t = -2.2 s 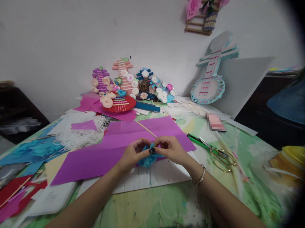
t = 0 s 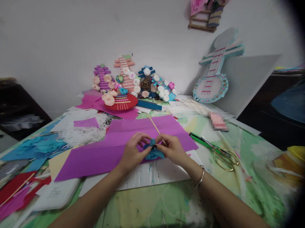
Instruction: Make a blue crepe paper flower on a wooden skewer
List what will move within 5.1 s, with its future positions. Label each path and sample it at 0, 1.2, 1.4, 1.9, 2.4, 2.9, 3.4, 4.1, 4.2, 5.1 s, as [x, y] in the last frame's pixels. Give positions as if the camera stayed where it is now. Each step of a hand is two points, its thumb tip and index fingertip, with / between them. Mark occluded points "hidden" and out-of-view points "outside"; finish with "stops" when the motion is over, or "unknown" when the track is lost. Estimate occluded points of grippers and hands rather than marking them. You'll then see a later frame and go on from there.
wooden skewer: [158, 132] [160, 131] [160, 131] [166, 131] [165, 133] [167, 138] [167, 140] [167, 140] [167, 139] [169, 132]
left hand: [152, 146]/[152, 139] [149, 144]/[151, 140] [149, 145]/[154, 140] [148, 144]/[152, 145] [148, 144]/[150, 145] [153, 144]/[149, 142] [154, 150]/[148, 147] [153, 150]/[148, 143] [153, 148]/[147, 141] [150, 145]/[151, 142]
right hand: [155, 145]/[156, 145] [157, 145]/[155, 145] [157, 145]/[154, 145] [155, 145]/[154, 145] [154, 148]/[153, 145] [155, 148]/[156, 146] [155, 147]/[157, 146] [155, 145]/[157, 145] [156, 143]/[158, 144] [165, 137]/[157, 135]

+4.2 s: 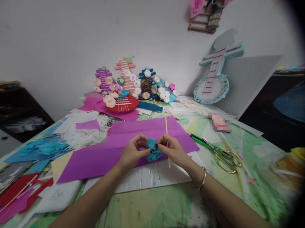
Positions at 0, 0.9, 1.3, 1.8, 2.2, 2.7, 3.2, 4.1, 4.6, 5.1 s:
blue crepe paper flower: [153, 151] [152, 156] [151, 159] [151, 161] [152, 159] [153, 158] [152, 158] [153, 156] [154, 158] [153, 153]
wooden skewer: [168, 141] [170, 133] [161, 142] [165, 143] [167, 142] [165, 141] [166, 142] [165, 142] stops
left hand: [154, 150]/[148, 143] [151, 146]/[152, 144] [152, 148]/[153, 145] [154, 149]/[154, 146] [151, 142]/[150, 154] [153, 147]/[155, 145] [153, 149]/[156, 145] [152, 150]/[154, 148] stops
right hand: [157, 145]/[159, 146] [166, 139]/[158, 136] [164, 143]/[155, 141] [165, 144]/[155, 142] [166, 145]/[154, 142] [163, 141]/[160, 143] [157, 144]/[161, 145] [156, 145]/[161, 146] stops

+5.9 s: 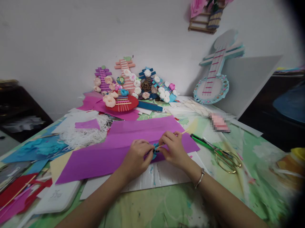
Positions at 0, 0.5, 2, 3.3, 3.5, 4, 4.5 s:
left hand: [153, 151]/[158, 150] [153, 150]/[156, 150] [154, 149]/[155, 149] stops
right hand: [160, 146]/[161, 146] [159, 146]/[159, 145] [158, 147]/[155, 146] stops

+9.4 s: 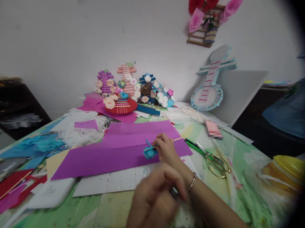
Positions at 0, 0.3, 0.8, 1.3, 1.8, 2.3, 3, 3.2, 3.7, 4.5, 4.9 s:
blue crepe paper flower: [150, 152] [150, 151] [150, 153] [150, 154] [150, 151] [150, 151] [146, 152] [145, 155] [143, 155] [141, 152] [144, 158]
wooden skewer: [164, 144] [164, 144] [165, 145] [165, 145] [164, 145] [163, 144] [162, 146] [159, 147] [158, 148] [160, 147] [161, 149]
left hand: [170, 183]/[180, 202] [142, 141]/[140, 150] [147, 150]/[148, 149] [148, 149]/[147, 151] [149, 151]/[149, 152] [149, 151]/[149, 152] [145, 143]/[147, 139] [146, 148]/[148, 145] [146, 148]/[145, 146] [143, 146]/[142, 143] [147, 149]/[145, 146]
right hand: [159, 147]/[152, 146] [159, 147]/[152, 145] [158, 148]/[151, 146] [157, 147]/[152, 146] [157, 148]/[152, 147] [158, 148]/[152, 146] [156, 149]/[151, 148] [154, 150]/[149, 151] [152, 151]/[149, 151] [154, 146]/[154, 148] [151, 149]/[151, 147]

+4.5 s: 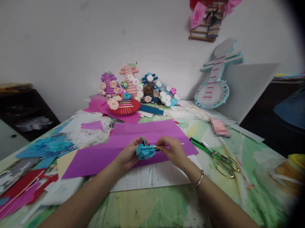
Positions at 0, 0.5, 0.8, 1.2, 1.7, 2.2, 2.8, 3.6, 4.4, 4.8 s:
blue crepe paper flower: [145, 151] [149, 158] [150, 162] [150, 162] [150, 158] [154, 157] [154, 159] [151, 161] [151, 161] [148, 160]
left hand: [148, 146]/[147, 143] [152, 149]/[150, 146] [155, 153]/[153, 150] [154, 152]/[151, 150] [153, 149]/[149, 148] [152, 149]/[148, 145] [153, 150]/[150, 147] [153, 152]/[155, 148] [152, 147]/[154, 148] [152, 149]/[153, 147]
right hand: [159, 146]/[158, 147] [155, 149]/[155, 147] [153, 153]/[153, 150] [154, 152]/[155, 151] [155, 152]/[158, 151] [155, 149]/[157, 148] [157, 149]/[156, 147] [159, 149]/[150, 144] [157, 147]/[152, 144] [156, 146]/[155, 147]

